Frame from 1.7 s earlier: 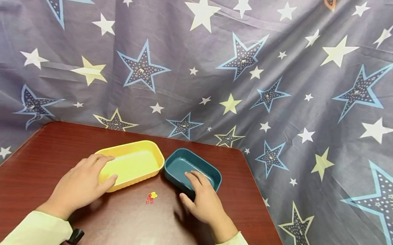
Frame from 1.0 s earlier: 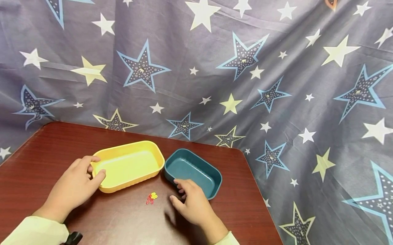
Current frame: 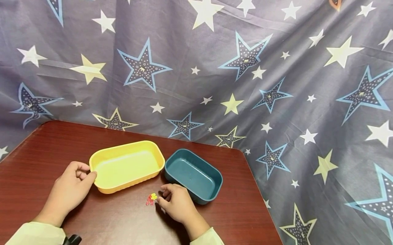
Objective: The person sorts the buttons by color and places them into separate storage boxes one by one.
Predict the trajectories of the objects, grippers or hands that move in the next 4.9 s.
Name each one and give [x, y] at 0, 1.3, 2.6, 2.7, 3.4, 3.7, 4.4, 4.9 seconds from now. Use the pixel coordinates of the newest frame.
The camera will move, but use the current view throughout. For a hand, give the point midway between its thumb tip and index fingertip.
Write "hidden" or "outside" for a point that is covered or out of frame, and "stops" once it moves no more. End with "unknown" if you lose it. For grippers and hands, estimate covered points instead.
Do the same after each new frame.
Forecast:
right hand: [156, 193] [150, 197] [151, 199] [152, 199] [151, 199] [152, 197] [153, 194] [153, 190]

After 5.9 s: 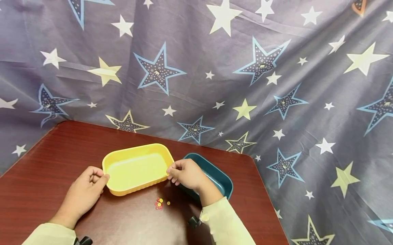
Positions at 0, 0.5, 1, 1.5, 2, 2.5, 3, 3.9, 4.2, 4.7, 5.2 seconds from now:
small yellow button: [168, 175] [161, 164] [154, 159] [149, 161] hidden hidden hidden hidden hidden hidden hidden
right hand: [164, 172] [157, 163] [151, 158] [146, 159] [148, 161] [149, 158] [154, 158] [164, 185] [164, 193] [164, 200] [164, 202]

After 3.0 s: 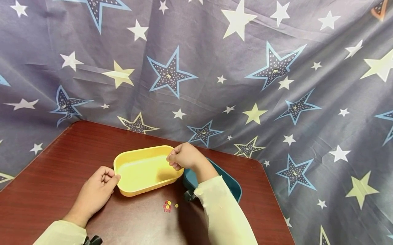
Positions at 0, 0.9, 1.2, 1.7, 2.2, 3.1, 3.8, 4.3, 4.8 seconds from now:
right hand: [165, 160] [174, 188] [174, 196] [174, 202] [174, 204] [174, 205] [175, 207] stops

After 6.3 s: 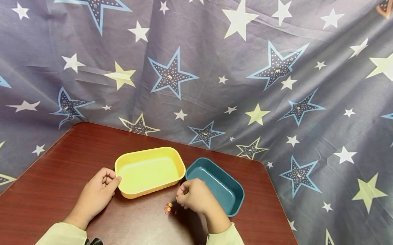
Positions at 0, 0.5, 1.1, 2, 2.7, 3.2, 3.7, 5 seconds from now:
small yellow button: [177, 197] [178, 184] [174, 167] [165, 163] hidden hidden hidden hidden
right hand: [175, 198] [175, 184] [171, 169] [161, 159] [164, 161] [171, 176] [168, 198] [166, 207]

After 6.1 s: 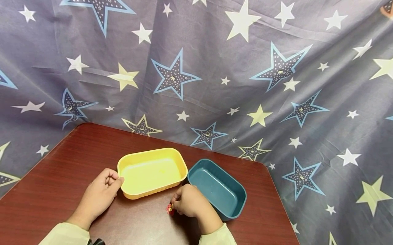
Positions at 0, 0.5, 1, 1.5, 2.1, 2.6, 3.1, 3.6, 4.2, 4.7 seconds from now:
small yellow button: [172, 205] [173, 204] [174, 200] [175, 194] [175, 180] [173, 170] [170, 166] [168, 165] hidden hidden
right hand: [170, 204] [171, 202] [171, 199] [172, 193] [172, 179] [171, 171] [167, 167] [166, 166] [168, 166] [171, 169]

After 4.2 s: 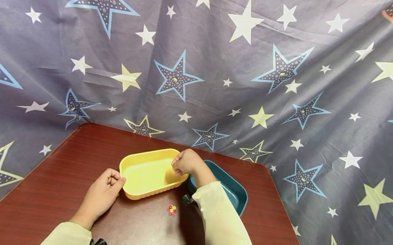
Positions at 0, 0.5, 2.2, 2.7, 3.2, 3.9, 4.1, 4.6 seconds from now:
right hand: [170, 167] [172, 170] [173, 207] [173, 207] [172, 209] stops

